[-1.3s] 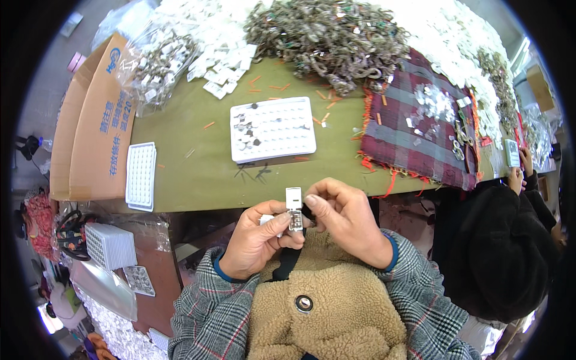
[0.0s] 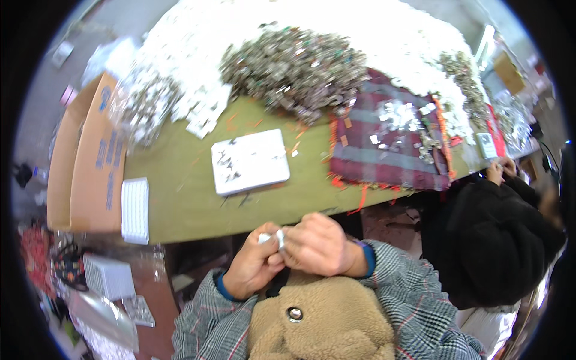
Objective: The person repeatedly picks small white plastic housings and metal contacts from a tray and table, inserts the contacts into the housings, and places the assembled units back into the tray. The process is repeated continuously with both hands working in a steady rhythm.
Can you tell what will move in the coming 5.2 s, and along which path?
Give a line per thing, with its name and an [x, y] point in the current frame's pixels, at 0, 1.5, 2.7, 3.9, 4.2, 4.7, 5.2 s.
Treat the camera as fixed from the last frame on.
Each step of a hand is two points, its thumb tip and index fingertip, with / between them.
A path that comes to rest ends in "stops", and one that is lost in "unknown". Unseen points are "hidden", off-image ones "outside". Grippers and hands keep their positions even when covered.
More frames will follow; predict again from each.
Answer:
bunch of closed white battery housings: [265, 238] [268, 230] [260, 235] [258, 249] [263, 250] [259, 243] [256, 238]
coiled LED wire with contact board: hidden [301, 234] [294, 237] hidden hidden [294, 247] [288, 243]
left hand: [275, 234]/[278, 234] [275, 225]/[287, 222] [268, 229]/[282, 220] [277, 248]/[285, 235] [284, 248]/[290, 238] [276, 242]/[284, 231] [269, 234]/[278, 224]
right hand: [288, 252]/[288, 239] [378, 158]/[378, 155] [390, 140]/[388, 135] [301, 251]/[296, 246] [304, 255]/[304, 251] [313, 235]/[313, 230] [388, 164]/[386, 155]

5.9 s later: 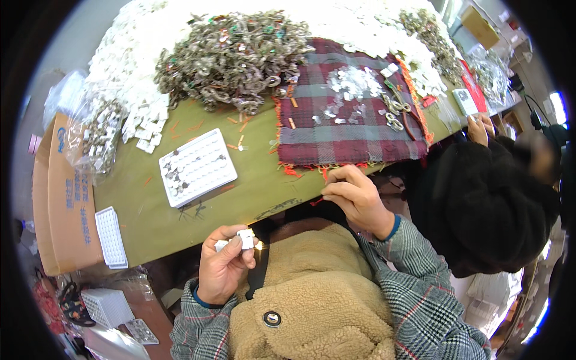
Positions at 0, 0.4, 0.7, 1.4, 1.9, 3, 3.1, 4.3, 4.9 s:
white hinged plastic battery housing: [246, 238] [227, 247] [228, 249] [236, 241] [171, 237] [102, 121] [102, 121] hidden hidden
bunch of closed white battery housings: [222, 245] [207, 253] [209, 253] [217, 247] [157, 239] hidden hidden hidden hidden
white hinged plastic battery housing: hidden hidden hidden hidden hidden [251, 184] [253, 182] [229, 227] [230, 227]
coiled LED wire with contact board: [259, 245] [243, 248] [241, 253] [205, 239] [180, 228] hidden hidden hidden hidden
left hand: [233, 238]/[242, 225] [217, 248]/[224, 233] [221, 247]/[228, 237] [229, 239]/[236, 228] [156, 226]/[167, 221] [112, 121]/[109, 116] [119, 122]/[118, 120] [230, 238]/[238, 225] [230, 237]/[239, 224]
right hand: [323, 200]/[322, 192] [248, 245]/[222, 235] [247, 251]/[210, 238] [243, 239]/[240, 236] [172, 146]/[173, 139] [260, 200]/[260, 192] [264, 200]/[264, 193] [273, 118]/[267, 112] [283, 150]/[283, 151]

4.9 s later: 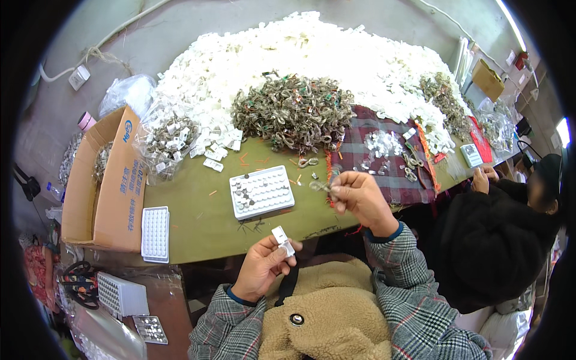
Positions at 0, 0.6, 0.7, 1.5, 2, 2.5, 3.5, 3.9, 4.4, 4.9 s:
white hinged plastic battery housing: [284, 241] [274, 254] [274, 260] [233, 259] [282, 255] [292, 264] [277, 237] [271, 240] [274, 240] [275, 235]
coiled LED wire with contact board: [320, 186] [297, 246] [299, 254] [325, 236] [321, 266] [304, 267] [285, 241] [281, 239] [285, 238] [280, 239]
left hand: [283, 248]/[290, 240] [277, 263]/[282, 248] [278, 269]/[282, 255] [242, 270]/[240, 254] [291, 268]/[284, 253] [297, 273]/[294, 260] [275, 242]/[280, 234] [278, 247]/[275, 238] [284, 245]/[274, 236] [273, 242]/[281, 231]
right hand: [333, 188]/[332, 189] [296, 257]/[291, 253] [299, 263]/[291, 255] [330, 234]/[325, 223] [327, 259]/[323, 258] [306, 263]/[307, 270] [289, 242]/[285, 236] [289, 248]/[280, 235] [293, 242]/[295, 235] [297, 238]/[295, 231]

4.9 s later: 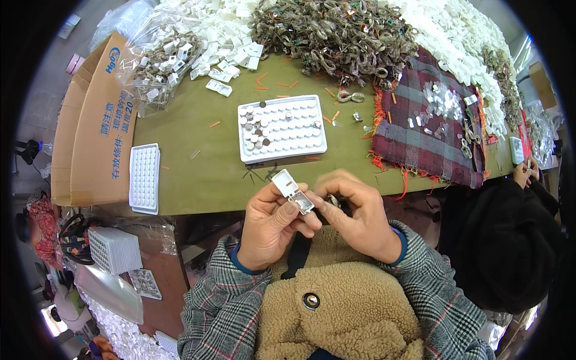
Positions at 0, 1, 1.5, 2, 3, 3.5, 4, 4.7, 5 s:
white hinged plastic battery housing: [293, 192] [271, 181] [250, 173] [258, 174] [259, 183] [262, 174] [275, 180] [300, 191] [284, 204]
coiled LED wire with contact board: [300, 198] [287, 199] [272, 188] [280, 189] [283, 199] [280, 184] hidden hidden hidden
left hand: [290, 203]/[302, 187] [266, 195]/[276, 178] [243, 184]/[259, 168] [252, 185]/[265, 171] [259, 190]/[268, 180] [257, 180]/[271, 166] [272, 193]/[283, 186] [298, 199]/[308, 195] [267, 194]/[290, 194]
right hand: [323, 201]/[321, 189] [281, 105]/[276, 99] [270, 113]/[260, 105] [277, 176]/[270, 168] [288, 149]/[274, 135] [282, 175]/[276, 164] [287, 202]/[284, 192] [300, 186]/[304, 183] [294, 220]/[285, 200]

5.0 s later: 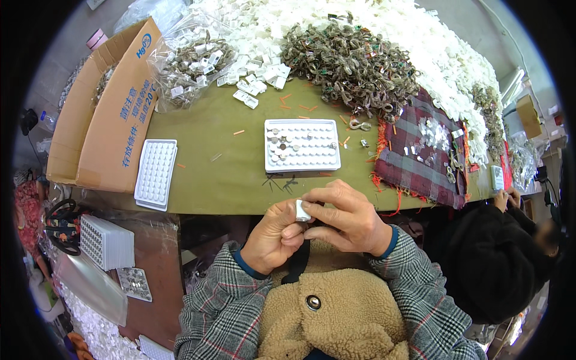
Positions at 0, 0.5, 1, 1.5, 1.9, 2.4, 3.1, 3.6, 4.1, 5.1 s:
white hinged plastic battery housing: [303, 211] [317, 212] [346, 207] [347, 200] [323, 204] [320, 208] [327, 209] [323, 214] [319, 208] [230, 170]
left hand: [288, 201]/[307, 203] [304, 199]/[314, 210] [339, 200]/[347, 196] [340, 195]/[350, 191] [309, 200]/[323, 192] [307, 204]/[322, 195] [316, 205]/[329, 197] [313, 210]/[326, 202] [310, 206]/[321, 198] [236, 159]/[245, 152]
right hand: [311, 225]/[308, 206] [320, 221]/[332, 216] [409, 169]/[412, 165] [403, 161]/[402, 160] [336, 203]/[335, 195] [331, 205]/[331, 198] [344, 206]/[344, 202] [332, 213]/[333, 207] [331, 206]/[332, 201] [250, 169]/[243, 161]

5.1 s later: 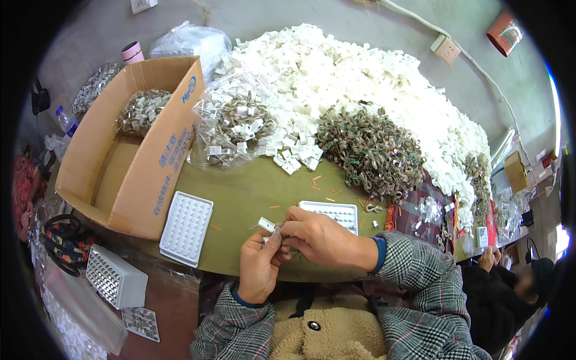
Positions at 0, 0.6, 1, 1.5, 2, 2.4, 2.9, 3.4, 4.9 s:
white hinged plastic battery housing: [266, 240] [292, 255] [310, 264] [348, 273] [354, 273] [362, 280] [351, 273] [342, 276] [330, 274]
white hinged plastic battery housing: [270, 226] [269, 237] [320, 258] [358, 270] [364, 270] [374, 279] [360, 269] [355, 270] [343, 266]
coiled LED wire with contact board: [373, 208] [373, 208] [373, 208] [375, 241] [400, 252] [380, 280] [380, 276] [364, 279] [353, 280]
left hand: [273, 232]/[281, 226] [265, 241]/[276, 233] [317, 262]/[324, 253] [359, 278]/[363, 261] [365, 275]/[367, 268] [372, 280]/[379, 270] [364, 279]/[362, 266] [355, 277]/[355, 266] [340, 272]/[346, 265]
right hand: [287, 243]/[281, 235] [381, 228]/[383, 222] [370, 231]/[372, 224] [379, 257]/[379, 246] [398, 254]/[396, 243] [380, 275]/[375, 274] [382, 276]/[378, 274] [367, 285]/[368, 276] [360, 277]/[363, 272]

